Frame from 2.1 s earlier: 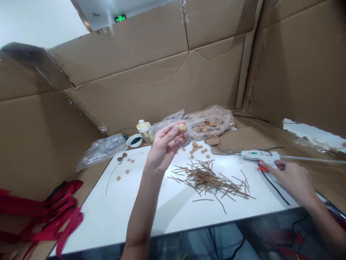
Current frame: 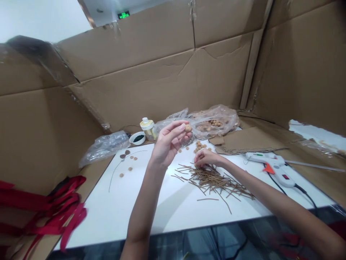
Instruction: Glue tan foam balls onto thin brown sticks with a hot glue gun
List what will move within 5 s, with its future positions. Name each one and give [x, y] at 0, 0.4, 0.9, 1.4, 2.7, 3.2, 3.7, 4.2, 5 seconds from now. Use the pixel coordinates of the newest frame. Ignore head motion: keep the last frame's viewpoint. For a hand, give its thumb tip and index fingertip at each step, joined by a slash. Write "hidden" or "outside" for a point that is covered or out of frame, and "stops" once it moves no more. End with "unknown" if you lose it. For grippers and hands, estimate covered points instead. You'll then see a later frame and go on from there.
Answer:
tan foam ball: [188, 128] [188, 129] [186, 127] [182, 125] [184, 127] [191, 135] [194, 137] [196, 138] [193, 135]
thin curved brown stick: hidden hidden hidden hidden hidden [199, 135] hidden hidden [208, 142]
left hand: [187, 127]/[187, 123] [187, 127]/[188, 124] [184, 126]/[184, 123] [181, 125]/[182, 122] [183, 126]/[183, 123] [191, 135]/[189, 129] [196, 139]/[194, 132] [197, 138]/[197, 134] [193, 135]/[193, 132]
right hand: [192, 160]/[194, 162] [190, 158]/[191, 159] [178, 157]/[179, 157] [193, 153]/[194, 153] [197, 143]/[198, 142] [206, 135]/[200, 135] [210, 136]/[200, 140] [211, 138]/[199, 144] [215, 159]/[209, 153]

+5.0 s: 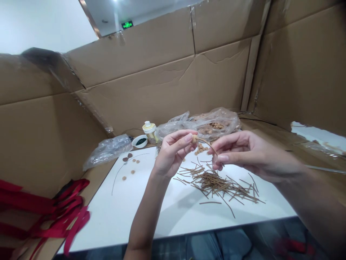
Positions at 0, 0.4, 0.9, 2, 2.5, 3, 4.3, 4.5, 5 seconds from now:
tan foam ball: [195, 138] [214, 129] [204, 125] [220, 113] [226, 106] [221, 107] [246, 146] [252, 139] [246, 139]
thin curved brown stick: [209, 144] [216, 138] [206, 132] [222, 124] [233, 119] [228, 119] [224, 140] [223, 138] [222, 143]
tan foam ball: hidden hidden hidden [208, 138] [215, 132] [210, 132] [205, 141] [202, 138] [204, 136]
left hand: [195, 137]/[195, 135] [186, 144]/[186, 142] [186, 157]/[185, 154] [211, 144]/[216, 131] [214, 141]/[220, 125] [208, 141]/[215, 129] [204, 143]/[209, 137] [201, 142]/[204, 132] [201, 143]/[206, 131]
right hand: [216, 160]/[211, 154] [214, 146]/[214, 144] [203, 134]/[204, 135] [217, 138]/[215, 136] [224, 134]/[222, 132] [217, 134]/[217, 131] [250, 153]/[233, 138] [248, 148]/[241, 137] [242, 146]/[240, 131]

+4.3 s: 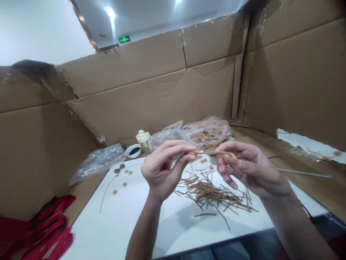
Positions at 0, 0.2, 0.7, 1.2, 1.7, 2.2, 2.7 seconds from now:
tan foam ball: [230, 158] [235, 152] [230, 152] [231, 160] [225, 170] hidden hidden
thin curved brown stick: [210, 153] [210, 151] [209, 156] [211, 163] [210, 168] hidden hidden
left hand: [193, 155]/[195, 151] [190, 155]/[191, 146] [190, 155]/[193, 145] [192, 162]/[194, 151] [196, 161]/[200, 152] [196, 147]/[198, 136] [198, 155]/[188, 158]
right hand: [234, 166]/[218, 151] [232, 160]/[225, 150] [228, 158]/[224, 144] [227, 165]/[227, 155] [224, 170]/[226, 171] [296, 157]/[307, 145] [230, 181]/[229, 179]

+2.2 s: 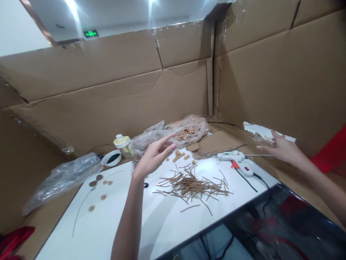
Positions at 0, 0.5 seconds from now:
left hand: [176, 146]/[177, 135] [177, 154]/[169, 158]
right hand: [256, 144]/[263, 134] [209, 173]/[209, 172]

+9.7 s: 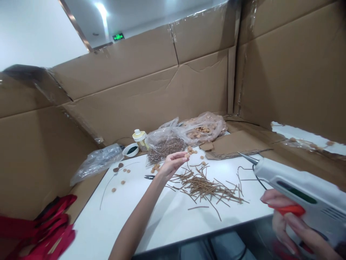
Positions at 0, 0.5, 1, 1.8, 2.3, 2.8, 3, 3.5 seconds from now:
white hot glue gun with orange trigger: hidden hidden [298, 194] [255, 145] [252, 144] [231, 143] [234, 144] [252, 150]
tan foam ball: [187, 156] hidden hidden [201, 151] [198, 150] [202, 156] [202, 157] [190, 151]
tan foam ball: hidden hidden hidden [208, 158] [206, 157] [210, 161] [209, 161] [195, 160]
left hand: [188, 159]/[187, 154] [204, 159]/[203, 159] [204, 153]/[201, 152] [206, 157]/[199, 148] [201, 156]/[197, 146] [207, 163]/[200, 152] [206, 163]/[200, 152] [194, 156]/[190, 147]

